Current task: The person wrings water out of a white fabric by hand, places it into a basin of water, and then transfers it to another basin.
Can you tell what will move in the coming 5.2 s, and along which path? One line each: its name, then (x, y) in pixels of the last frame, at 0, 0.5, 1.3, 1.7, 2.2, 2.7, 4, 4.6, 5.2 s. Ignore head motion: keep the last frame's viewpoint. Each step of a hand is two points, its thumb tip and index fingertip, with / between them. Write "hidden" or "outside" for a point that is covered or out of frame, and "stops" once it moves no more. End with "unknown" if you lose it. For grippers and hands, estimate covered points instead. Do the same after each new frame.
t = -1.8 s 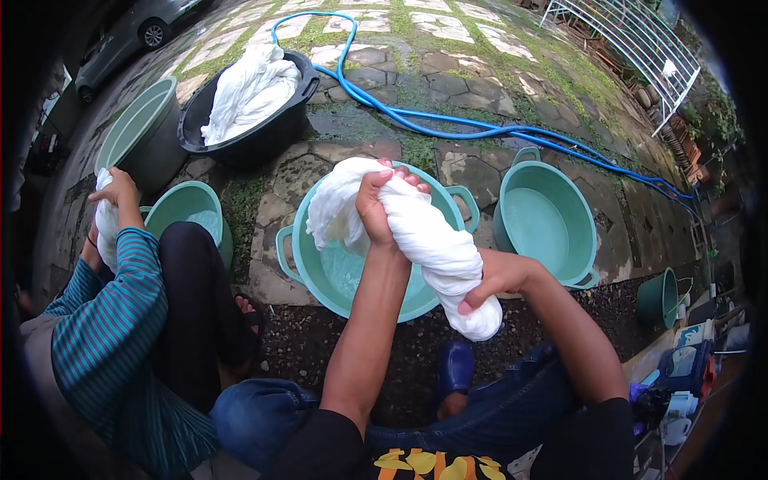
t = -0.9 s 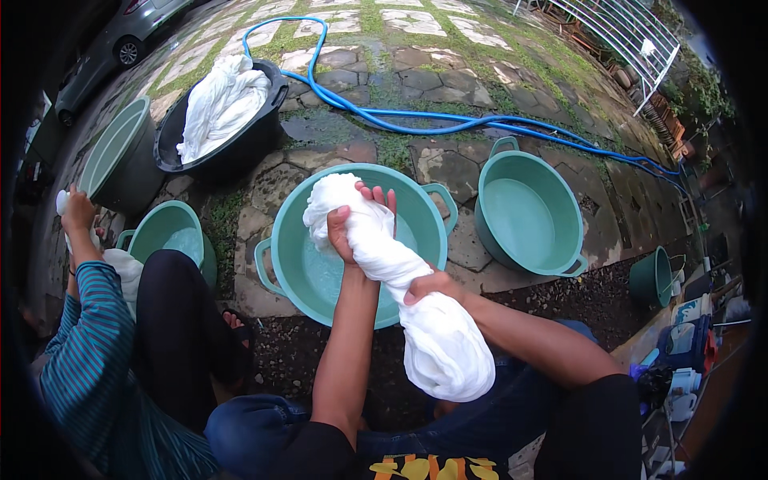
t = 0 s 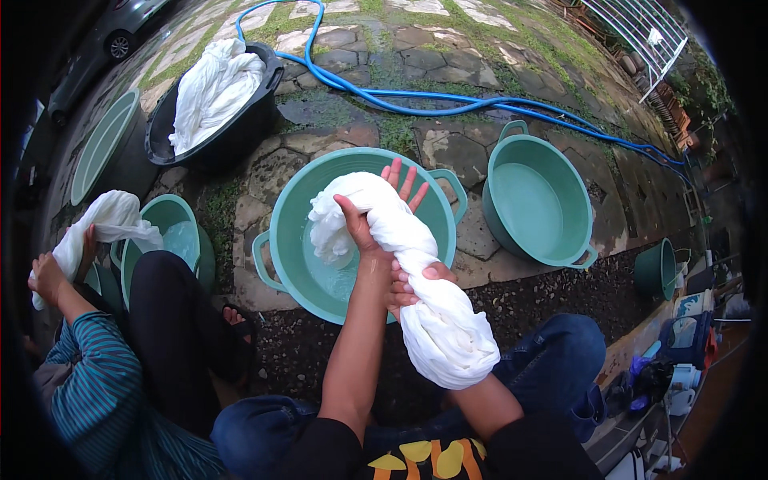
white fabric: (410, 258) (417, 246) (417, 193) (407, 241) (412, 263) (390, 217) (408, 251) (367, 209) (383, 218)
left hand: (331, 198)/(387, 164) (364, 173)/(379, 178) (407, 151)/(413, 143) (378, 197)/(389, 170) (391, 216)/(406, 200) (355, 174)/(374, 180) (390, 210)/(410, 202) (382, 161)/(388, 171) (319, 179)/(367, 151)
right hand: (424, 298)/(397, 292) (442, 259)/(432, 222) (441, 210)/(433, 179) (428, 273)/(415, 267) (434, 294)/(391, 255) (420, 253)/(444, 177) (444, 291)/(396, 265) (412, 252)/(427, 168) (417, 240)/(409, 195)

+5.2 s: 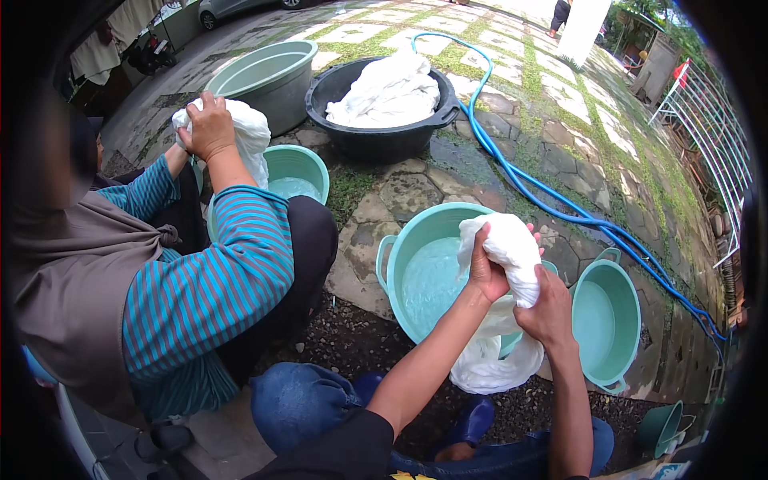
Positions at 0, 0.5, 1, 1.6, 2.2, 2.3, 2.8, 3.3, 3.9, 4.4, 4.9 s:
white fabric: (510, 276) (513, 304) (499, 301) (505, 289) (505, 310) (502, 312) (498, 299) (501, 310) (496, 312) (500, 314) (522, 308)
left hand: (487, 222)/(521, 220) (515, 255)/(540, 247) (505, 241)/(507, 246) (522, 235)/(518, 235) (521, 272)/(529, 271) (516, 276)/(525, 276) (497, 232)/(519, 224) (509, 242)/(511, 250) (493, 227)/(500, 236) (511, 241)/(509, 252) (469, 226)/(473, 227)
right hand: (523, 305)/(534, 269) (530, 335)/(498, 288) (516, 296)/(521, 278) (508, 292)/(521, 272) (510, 327)/(492, 297) (506, 332)/(488, 302) (509, 325)/(484, 292) (511, 337)/(488, 305) (506, 331)/(481, 304) (511, 341)/(488, 305) (546, 322)/(525, 278)

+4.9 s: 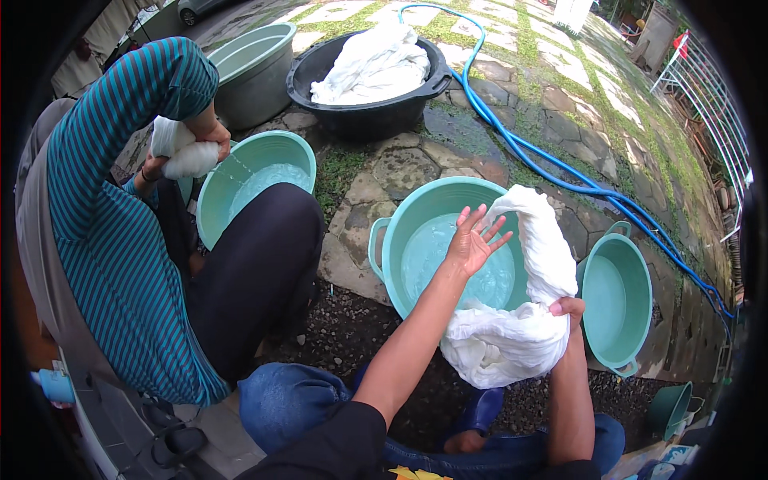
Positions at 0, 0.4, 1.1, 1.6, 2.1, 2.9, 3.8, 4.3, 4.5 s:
white fabric: (534, 294) (525, 298) (512, 298) (511, 305) (587, 252) (549, 208) (555, 203) (588, 163) (568, 169)
left hand: (474, 203)/(478, 203) (494, 211)/(532, 213) (503, 209)/(508, 220) (500, 212)/(515, 225) (527, 286)/(556, 271) (554, 192)/(565, 160) (544, 209)/(550, 169) (535, 184)/(583, 240) (512, 165)/(554, 153)
right hand: (559, 310)/(536, 260) (552, 302)/(517, 273) (524, 293)/(507, 263) (533, 282)/(515, 265) (638, 197)/(631, 165) (603, 213)/(564, 217) (587, 178)/(609, 155) (610, 166)/(629, 160) (592, 198)/(612, 185)

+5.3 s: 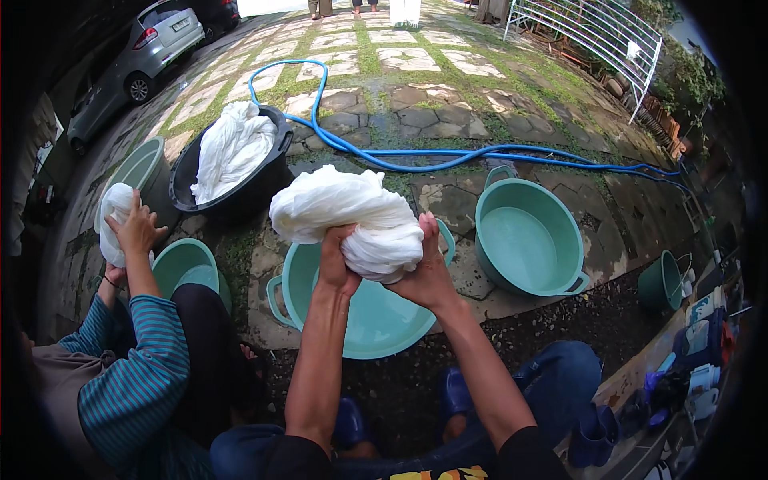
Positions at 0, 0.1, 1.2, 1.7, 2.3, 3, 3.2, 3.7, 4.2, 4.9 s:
white fabric: (354, 218) (354, 217) (357, 234) (367, 231) (360, 270) (389, 253) (394, 255) (405, 250) (398, 241) (376, 209)
left hand: (346, 225)/(360, 201) (350, 229)/(363, 202) (363, 234)/(372, 225) (342, 240)/(368, 219) (318, 248)/(346, 222) (305, 251)/(341, 221) (290, 258)/(334, 225) (351, 240)/(387, 219) (345, 242)/(385, 222) (333, 215)/(369, 204)
right hand: (379, 276)/(415, 217) (378, 278)/(409, 215) (364, 292)/(402, 241) (381, 286)/(388, 253) (414, 314)/(384, 286) (472, 285)/(438, 254) (487, 276)/(452, 243) (417, 299)/(431, 280) (427, 274)/(421, 245) (412, 223)/(403, 213)

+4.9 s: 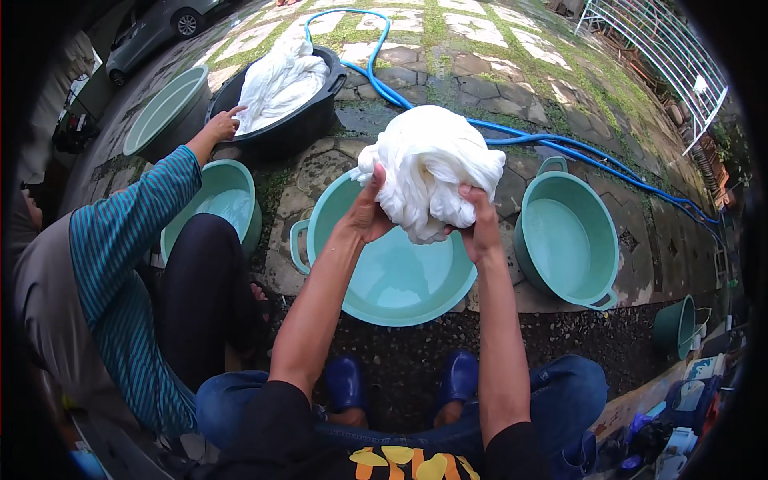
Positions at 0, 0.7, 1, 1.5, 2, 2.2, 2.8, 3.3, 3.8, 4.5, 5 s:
white fabric: (430, 168) (273, 18) (167, 17) hidden hidden hidden hidden hidden hidden hidden hidden
white fabric: hidden (257, 74) (257, 74) (257, 74) (257, 74) (257, 74) (246, 94) (248, 92) (255, 55) (243, 3) (316, 76)
left hand: (382, 164)/(422, 162) (233, 43)/(262, 21) (146, 38)/(168, 24) (172, 30)/(170, 43) (303, 120)/(293, 113) (287, 112)/(277, 105) (295, 103)/(266, 103) (261, 90)/(256, 87) (262, 87)/(239, 88) (184, 125)/(229, 79) (339, 182)/(348, 162)
right hand: (466, 192)/(456, 179) (485, 177)/(514, 154) (467, 198)/(490, 172) (432, 240)/(437, 227) (412, 241)/(413, 235) (416, 248)/(417, 244) unknown

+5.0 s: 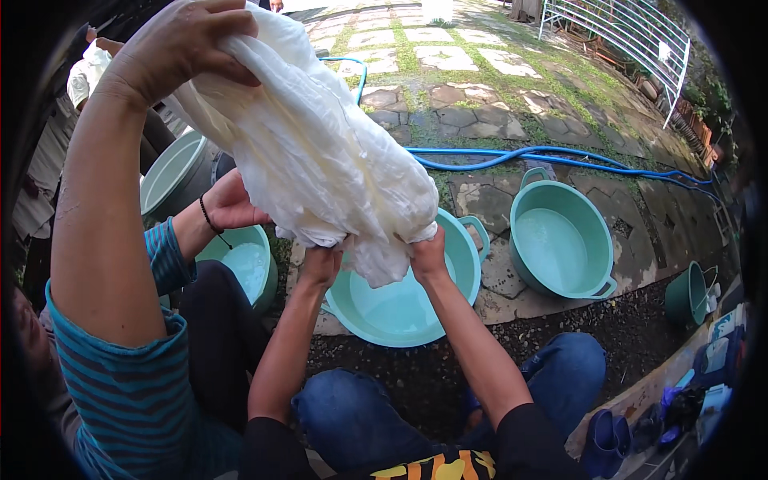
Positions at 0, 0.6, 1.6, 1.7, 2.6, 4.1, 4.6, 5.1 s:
white fabric: (324, 156) (428, 267) (414, 270) (411, 268) (407, 251) (410, 261) (414, 261) (412, 277)
left hand: (350, 229)/(354, 211) (402, 290)/(407, 281) (410, 276)/(404, 260) (406, 271)/(401, 256) (387, 229)/(385, 199) (402, 300)/(411, 266) (402, 307)/(397, 264) (403, 339)/(409, 302)
right hand: (406, 232)/(410, 215) (424, 288)/(430, 282) (424, 270)/(441, 258) (428, 267)/(443, 261) (420, 280)/(411, 266) (427, 310)/(419, 296) (469, 226)/(470, 218) (461, 228)/(460, 227)

